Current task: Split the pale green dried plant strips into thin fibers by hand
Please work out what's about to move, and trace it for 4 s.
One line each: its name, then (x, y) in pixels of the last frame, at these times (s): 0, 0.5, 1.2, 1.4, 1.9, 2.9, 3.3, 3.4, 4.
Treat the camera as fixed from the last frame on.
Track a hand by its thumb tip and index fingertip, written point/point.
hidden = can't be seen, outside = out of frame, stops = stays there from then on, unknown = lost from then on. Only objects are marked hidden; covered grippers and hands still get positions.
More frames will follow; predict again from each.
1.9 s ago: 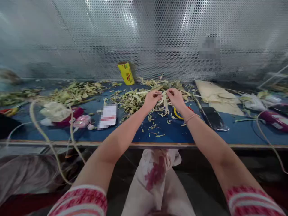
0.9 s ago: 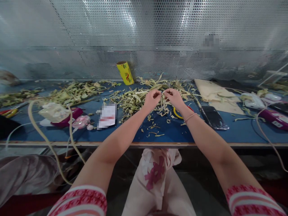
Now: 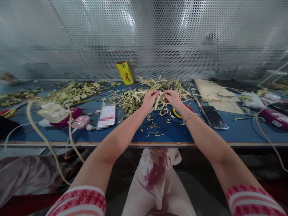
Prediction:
left hand: (160, 91)/(158, 95) (164, 91)/(161, 97) (166, 94)/(162, 97) (166, 96)/(161, 100) (164, 99)/(162, 100) (165, 98)/(163, 96) (163, 97)/(162, 96) (164, 96)/(161, 95) (165, 95)/(161, 98)

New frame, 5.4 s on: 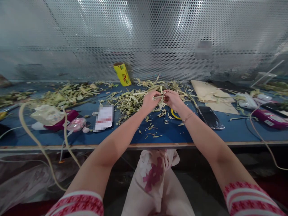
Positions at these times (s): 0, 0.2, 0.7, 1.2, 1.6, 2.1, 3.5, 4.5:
pale green dried plant strip: (162, 95) (162, 94) (160, 96) (160, 96) (158, 97) (159, 97) (159, 99) (155, 95)
left hand: (161, 98)/(161, 96) (162, 98)/(161, 97) (163, 95)/(159, 94) (163, 94)/(158, 96) (160, 94)/(155, 95) (159, 92)/(155, 95) (159, 102)/(160, 100) (148, 83)/(156, 97)
right hand: (163, 95)/(164, 92) (164, 95)/(164, 93) (161, 96)/(162, 94) (162, 93)/(164, 93) (162, 98)/(158, 96) (162, 93)/(160, 96) (159, 96)/(159, 101) (157, 95)/(156, 94)

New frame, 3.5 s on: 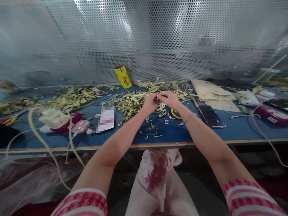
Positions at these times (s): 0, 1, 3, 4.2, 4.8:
pale green dried plant strip: (159, 99) (155, 96) (156, 104) (158, 104) (164, 89)
left hand: (159, 102)/(159, 101) (148, 84)/(156, 97) (158, 101)/(156, 101) (158, 94)/(158, 99) (157, 89)/(157, 99)
right hand: (158, 97)/(159, 101) (157, 95)/(156, 95) (154, 104)/(159, 104) (160, 102)/(156, 105) (157, 91)/(159, 95)

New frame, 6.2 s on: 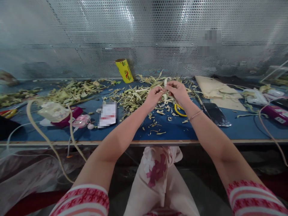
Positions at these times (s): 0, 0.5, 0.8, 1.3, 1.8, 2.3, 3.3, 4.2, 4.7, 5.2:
pale green dried plant strip: (166, 88) (166, 92) (166, 92) (168, 89) (161, 93) (162, 92) (167, 87) (161, 91) (161, 92) (161, 94)
left hand: (167, 88)/(162, 93) (165, 89)/(160, 92) (164, 94)/(160, 94) (169, 98)/(166, 99) (172, 99)/(167, 100) (170, 96)/(166, 98) (167, 95)/(166, 98) (167, 94)/(163, 95) (166, 95)/(163, 96) (165, 97)/(163, 94)
right hand: (163, 86)/(166, 86) (167, 94)/(168, 90) (172, 87)/(172, 85) (165, 90)/(167, 89) (161, 94)/(165, 89) (161, 93)/(160, 91) (167, 84)/(165, 84) (164, 87)/(167, 92) (164, 91)/(164, 91) (166, 95)/(167, 95)

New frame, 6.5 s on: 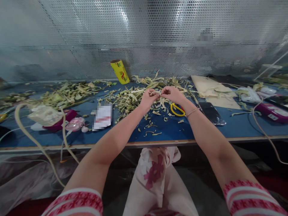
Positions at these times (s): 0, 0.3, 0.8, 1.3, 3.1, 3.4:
pale green dried plant strip: (158, 94) (159, 93) (160, 95) (156, 92) (168, 83) (168, 83)
left hand: (161, 94)/(155, 92) (162, 95)/(156, 91) (161, 93)/(157, 92) (154, 90)/(154, 90) (162, 88)/(159, 99) (157, 88)/(156, 95)
right hand: (162, 96)/(162, 95) (162, 96)/(163, 95) (160, 97)/(161, 92) (156, 91)/(159, 93) (166, 80)/(164, 91) (162, 82)/(161, 92)

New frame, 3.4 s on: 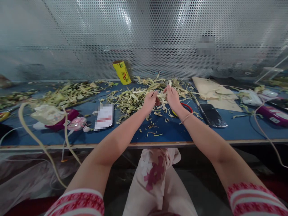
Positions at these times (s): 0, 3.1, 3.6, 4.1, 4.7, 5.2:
pale green dried plant strip: (170, 85) (166, 90) (165, 90) (162, 91) (167, 89) (166, 90)
left hand: (159, 89)/(157, 97) (161, 90)/(158, 93) (158, 92)/(158, 95) (161, 94)/(161, 97) (163, 94)/(162, 98) unknown
right hand: (164, 83)/(162, 93) (161, 87)/(163, 91) (160, 87)/(162, 95) (161, 90)/(162, 92) (163, 85)/(165, 90) (161, 85)/(165, 90)

